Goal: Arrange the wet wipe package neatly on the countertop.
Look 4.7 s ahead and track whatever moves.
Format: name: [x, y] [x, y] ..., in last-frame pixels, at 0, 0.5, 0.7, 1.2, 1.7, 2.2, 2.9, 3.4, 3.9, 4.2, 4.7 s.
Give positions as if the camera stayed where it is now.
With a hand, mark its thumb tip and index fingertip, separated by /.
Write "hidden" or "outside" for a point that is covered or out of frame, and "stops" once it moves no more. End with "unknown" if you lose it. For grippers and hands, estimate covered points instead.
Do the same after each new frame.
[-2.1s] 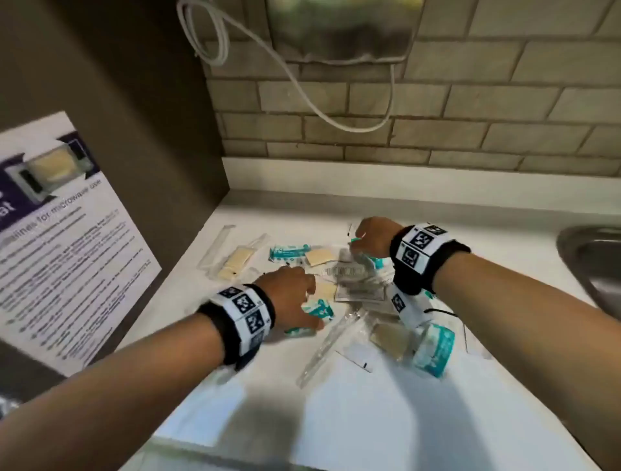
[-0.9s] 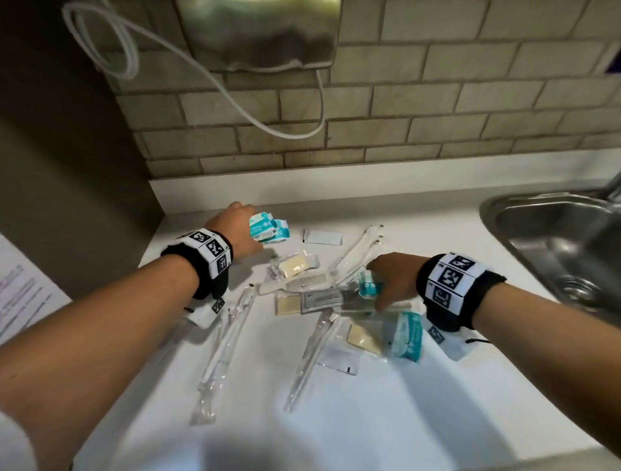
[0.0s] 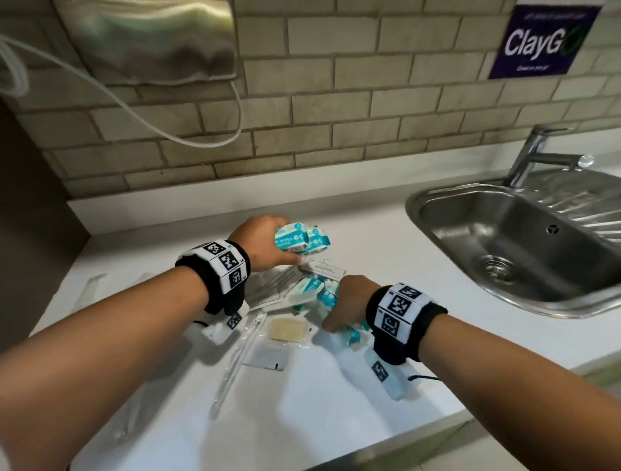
teal wet wipe pack: [315, 241] [356, 202] [367, 209] [378, 232] [366, 241] [360, 233] [360, 231] [361, 231] [352, 234] [357, 233] [358, 233]
teal wet wipe pack: [291, 237] [329, 202] [342, 209] [362, 229] [360, 225] [354, 223] [354, 219] [357, 220] stops
teal wet wipe pack: [329, 295] [373, 229] [373, 241] [387, 263] [378, 261] [365, 246] [367, 244] [367, 244] [363, 243] [359, 244] [355, 247]
teal wet wipe pack: [350, 332] [394, 210] [387, 219] [394, 230] [398, 277] [370, 261] [371, 260] [371, 260] [364, 261] stops
left hand: [304, 259]/[289, 239] [348, 218]/[332, 201] [359, 224]/[340, 212] [376, 241]/[362, 233] [356, 225]/[355, 218] [354, 225]/[338, 220] [350, 228]/[343, 222] [353, 228]/[348, 224] [362, 230]/[358, 216] [362, 234]/[359, 222] [360, 234]/[358, 225]
right hand: [328, 326]/[341, 320] [397, 236]/[391, 216] [395, 244]/[387, 225] [392, 242]/[395, 234] [418, 280]/[393, 264] [381, 265]/[372, 235] [375, 232]/[368, 215] [375, 231]/[369, 218] [377, 257]/[362, 245] stops

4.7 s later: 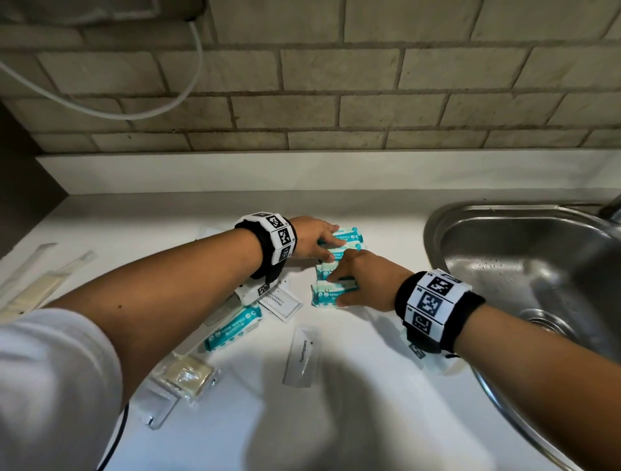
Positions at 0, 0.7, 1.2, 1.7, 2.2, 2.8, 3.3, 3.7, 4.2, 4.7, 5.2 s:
teal wet wipe pack: [328, 272] [345, 267] [345, 267] [345, 267] [345, 267] [345, 267] [345, 267] [326, 269] [328, 270] [343, 272] [343, 272]
teal wet wipe pack: [233, 327] [233, 327] hidden hidden hidden hidden [348, 307] [332, 314] [330, 318] [349, 318] [349, 318]

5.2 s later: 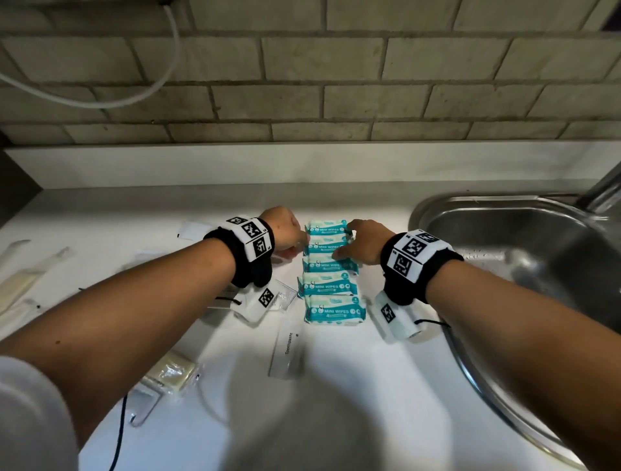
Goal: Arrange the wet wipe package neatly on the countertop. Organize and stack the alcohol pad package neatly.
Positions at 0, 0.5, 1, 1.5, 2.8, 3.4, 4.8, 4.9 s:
teal wet wipe pack: [327, 286] [327, 286] [324, 287] [315, 290] hidden hidden hidden hidden
teal wet wipe pack: [335, 310] [335, 310] [335, 313] [327, 313] hidden [330, 323] stops
bunch of white printed sachets: [275, 292] [275, 292] [275, 292] [275, 292] [258, 275] [235, 249] [167, 248] [166, 242]
white printed sachet: hidden hidden hidden hidden hidden [185, 298] [185, 298] [146, 334]
left hand: [311, 240]/[302, 245] [319, 271]/[310, 271] [319, 268]/[311, 247] [323, 275]/[320, 247] [206, 312]/[205, 291] [201, 276]/[199, 255] [132, 302]/[128, 299] [136, 328]/[129, 337]
right hand: [333, 252]/[346, 237] [333, 282]/[344, 271] [327, 313]/[332, 273] [329, 329]/[319, 303] [254, 278]/[258, 267] [227, 244]/[229, 219] [152, 242]/[163, 240] [151, 236]/[155, 230]

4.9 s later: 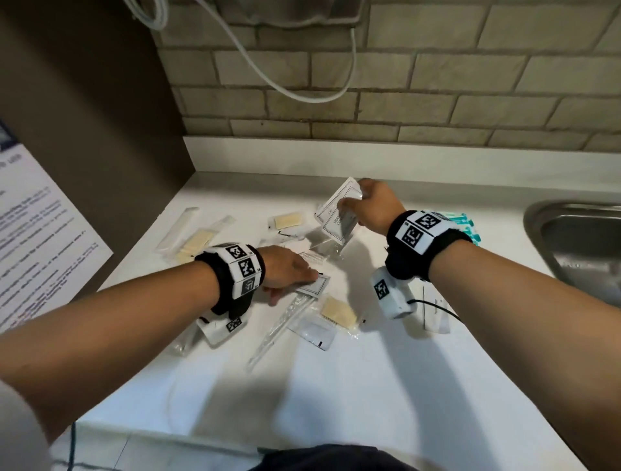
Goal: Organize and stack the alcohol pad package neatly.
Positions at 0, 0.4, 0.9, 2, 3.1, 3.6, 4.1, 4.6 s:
bunch of white printed sachets: [340, 211] [319, 259] [302, 262] [261, 173] [248, 205] [253, 208] [253, 197] [247, 205]
white printed sachet: [311, 286] [300, 270] [284, 249] hidden hidden hidden hidden hidden
white printed sachet: [333, 213] [333, 213] [333, 213] hidden [268, 181] [267, 181] hidden hidden
left hand: [319, 275]/[302, 285] [306, 280]/[296, 275] [280, 251]/[281, 239] [251, 182]/[252, 167] [236, 211]/[241, 191] [239, 211]/[247, 192] [235, 201]/[243, 186] [228, 206]/[236, 191]
right hand: [339, 203]/[341, 198] [313, 248]/[326, 243] [311, 253]/[307, 247] [313, 209]/[322, 202] [269, 205]/[268, 176] [266, 200]/[262, 171] [257, 204]/[258, 170] [291, 265]/[290, 260]

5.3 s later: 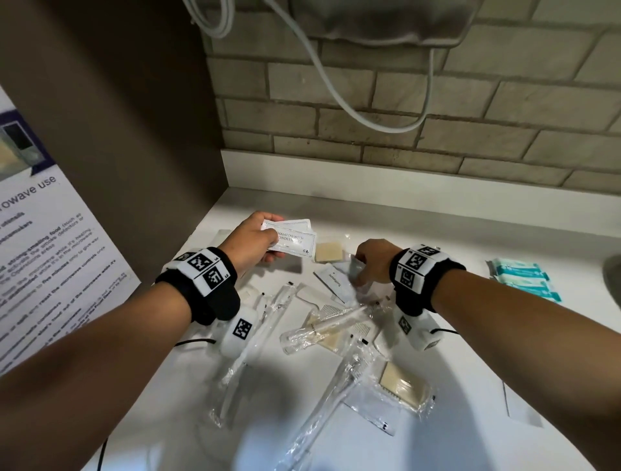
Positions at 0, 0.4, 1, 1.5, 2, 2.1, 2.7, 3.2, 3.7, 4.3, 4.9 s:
bunch of white printed sachets: [291, 238] [296, 263] [324, 261] [395, 264] [427, 287] [426, 282] [393, 254] [342, 245] [362, 255] [431, 311] [435, 315]
left hand: [271, 239]/[282, 222] [279, 258]/[292, 246] [304, 231]/[322, 251] [383, 263]/[390, 248] [412, 284]/[421, 268] [411, 279]/[419, 262] [380, 254]/[389, 238] [331, 243]/[336, 224] [351, 253]/[357, 234] [413, 318]/[421, 301] [411, 308]/[409, 306]
right hand: [359, 281]/[363, 269] [349, 259]/[352, 240] [336, 276]/[332, 255] [475, 304]/[469, 292] [480, 374]/[471, 331] [477, 349]/[477, 315] [443, 317]/[446, 300] [355, 327]/[361, 308] [364, 298]/[371, 243] [436, 324]/[439, 301] [452, 327]/[450, 319]

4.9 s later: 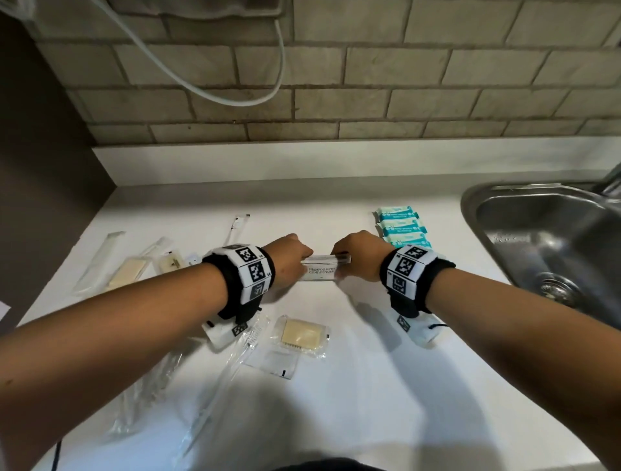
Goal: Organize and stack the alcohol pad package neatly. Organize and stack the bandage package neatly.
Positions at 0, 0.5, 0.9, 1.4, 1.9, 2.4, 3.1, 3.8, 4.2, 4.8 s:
bunch of white printed sachets: [323, 267] [320, 270] [331, 243] [329, 221] stops
white toothpaste sachet: [251, 283] [251, 283] [251, 283] [251, 283] [251, 283] [251, 283] [251, 283] [256, 286] [259, 281] [260, 272]
small white sachet: hidden hidden hidden hidden hidden hidden hidden hidden [244, 271] [222, 234]
left hand: [302, 265]/[303, 265] [303, 264]/[307, 268] [317, 239]/[316, 237] [316, 218]/[311, 211] [325, 239]/[319, 210] [319, 234]/[319, 223] [302, 215]/[303, 180] [240, 281]/[236, 265] [242, 281]/[241, 262] [224, 239]/[226, 218]
right hand: [338, 274]/[338, 268] [328, 277]/[330, 265] [349, 246]/[344, 230] [347, 223]/[343, 212] [346, 237]/[331, 213] [349, 232]/[340, 219] [349, 233]/[332, 203] [263, 277]/[249, 274] [269, 282]/[260, 268] [268, 274]/[261, 264]

